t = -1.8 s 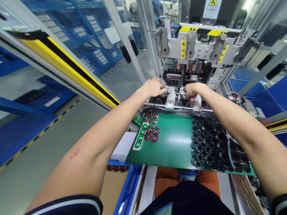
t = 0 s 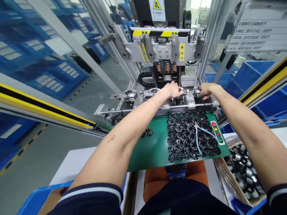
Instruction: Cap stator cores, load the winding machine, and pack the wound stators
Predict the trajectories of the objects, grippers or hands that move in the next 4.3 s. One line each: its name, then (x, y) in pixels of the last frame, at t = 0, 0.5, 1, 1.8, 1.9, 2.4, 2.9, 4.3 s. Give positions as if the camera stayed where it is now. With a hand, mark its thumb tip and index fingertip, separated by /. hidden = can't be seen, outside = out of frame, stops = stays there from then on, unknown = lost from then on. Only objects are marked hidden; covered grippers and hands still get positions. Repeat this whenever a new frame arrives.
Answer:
red-wound stator: (180, 90) (173, 85) (143, 139) stops
red-wound stator: (200, 90) (201, 84) (151, 141) (149, 139) stops
black-capped unwound stator core: hidden hidden hidden (173, 157) (169, 162) (124, 171) (126, 170) (94, 107)
black-capped unwound stator core: hidden hidden hidden (188, 153) (187, 155) (149, 160) (146, 160) (157, 92)
left hand: (182, 92)/(177, 93) (173, 90)/(169, 91) (144, 143)/(141, 143) (178, 155)/(177, 153) (175, 156)/(174, 155) (138, 164)/(135, 155) (143, 160)/(138, 153) (115, 107)/(113, 98)
right hand: (198, 99)/(200, 96) (200, 90)/(201, 91) (151, 149)/(152, 141) (186, 155)/(186, 151) (186, 157)/(186, 153) (147, 166)/(146, 158) (142, 162)/(146, 154) (157, 98)/(154, 92)

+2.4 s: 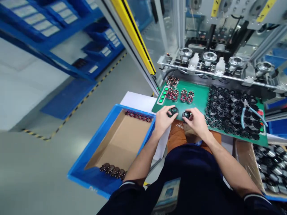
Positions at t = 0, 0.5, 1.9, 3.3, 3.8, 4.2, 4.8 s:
black-capped unwound stator core: (173, 112) (173, 112) (175, 51) (184, 50) (186, 52) stops
black-capped unwound stator core: (187, 115) (185, 114) (216, 55) (211, 54) (209, 56) stops
black-capped unwound stator core: hidden hidden hidden hidden hidden (209, 113) (178, 110)
black-capped unwound stator core: hidden hidden hidden hidden hidden (224, 116) (193, 117)
left hand: (177, 114)/(176, 108) (179, 114)/(177, 108) (177, 58)/(178, 49) (184, 57)/(183, 50) (187, 68)/(187, 47) (212, 116)/(212, 111) (182, 113)/(180, 105)
right hand: (184, 118)/(184, 113) (181, 114)/(184, 111) (213, 62)/(212, 55) (205, 61)/(209, 55) (209, 69)/(208, 53) (218, 118)/(219, 116) (189, 122)/(189, 115)

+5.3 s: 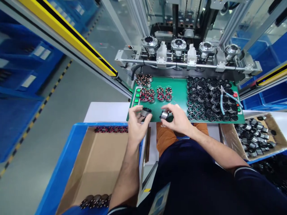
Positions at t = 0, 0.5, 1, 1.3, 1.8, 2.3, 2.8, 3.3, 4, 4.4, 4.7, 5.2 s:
red-wound stator: (168, 97) (168, 97) (168, 97) (168, 97) (168, 97) (168, 97) (168, 97) (168, 97) (168, 96) (177, 120) (187, 147) (200, 147)
black-capped unwound stator core: (146, 113) (147, 115) (180, 75) (209, 37) (203, 44) (206, 47) (206, 47) (206, 47) (206, 47) (206, 47) hidden hidden
black-capped unwound stator core: (166, 116) (164, 115) (213, 70) (241, 43) (233, 46) (230, 49) (233, 50) (233, 50) (233, 50) (233, 50) hidden hidden
left hand: (150, 115)/(143, 108) (153, 117)/(147, 111) (180, 84)/(174, 73) (205, 46)/(205, 35) (198, 53)/(200, 44) (201, 61)/(205, 44) (163, 44)/(155, 28) (178, 53)/(178, 39) (171, 99)/(168, 99) (181, 124)/(168, 113) (188, 152)/(182, 138) (197, 163)/(193, 150)
right hand: (162, 120)/(161, 112) (162, 119)/(161, 112) (208, 79)/(207, 71) (232, 49)/(235, 41) (222, 47)/(230, 47) (224, 58)/(225, 46) (231, 60)/(230, 48) (207, 55)/(207, 40) (232, 110)/(238, 106) (238, 111)/(238, 109) (225, 134)/(223, 129) (201, 148)/(200, 138)

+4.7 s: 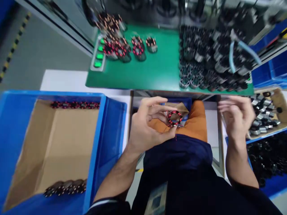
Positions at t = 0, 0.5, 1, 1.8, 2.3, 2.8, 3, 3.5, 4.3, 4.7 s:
red-wound stator: (175, 118) (195, 118) (198, 115) (188, 118) (186, 118) (183, 121) (181, 116) (180, 115) (183, 124) (184, 124)
left hand: (177, 127)/(167, 104) (189, 140)/(184, 120) (179, 124)/(179, 126) (186, 115)/(185, 118) (194, 130)/(187, 107) (189, 122)/(190, 115) (190, 117)/(183, 112) (188, 116)/(185, 110) (186, 119)/(190, 125) (189, 128)/(190, 122)
right hand: (230, 105)/(227, 98) (196, 118)/(195, 107) (200, 119)/(198, 106) (187, 121)/(188, 109) (185, 122)/(187, 105) (193, 114)/(194, 113) (196, 116)/(199, 107) (192, 114)/(192, 115) (188, 128)/(187, 125) (189, 127)/(192, 126)

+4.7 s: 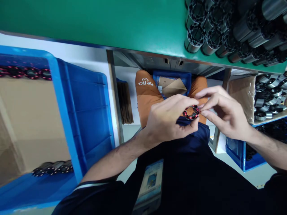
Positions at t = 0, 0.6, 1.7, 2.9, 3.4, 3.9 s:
red-wound stator: (191, 112) (195, 113) hidden (196, 114) (166, 2) (166, 2)
right hand: (198, 117)/(200, 114) (198, 126)/(202, 127) (203, 122)/(204, 125) (211, 118)/(221, 124) (199, 125)/(198, 127) (207, 117)/(206, 112)

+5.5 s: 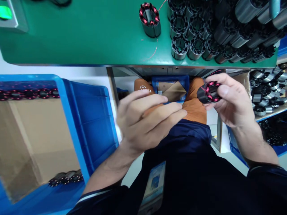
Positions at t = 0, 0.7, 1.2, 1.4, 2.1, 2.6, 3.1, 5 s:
red-wound stator: (210, 92) (199, 111) (193, 113) (186, 119) (180, 109) (182, 112) (175, 113) (199, 119)
left hand: (181, 113)/(186, 114) (182, 103)/(181, 103) (190, 126)/(179, 102) (196, 129)/(198, 101) (201, 122)/(188, 99) (198, 120)/(189, 103) (199, 120)/(190, 109) (195, 121)/(201, 123)
right hand: (210, 91)/(205, 84) (200, 113)/(197, 91) (194, 117)/(192, 93) (187, 123)/(183, 95) (194, 114)/(195, 113) (186, 110)/(183, 108) (185, 118)/(187, 112) (198, 129)/(206, 128)

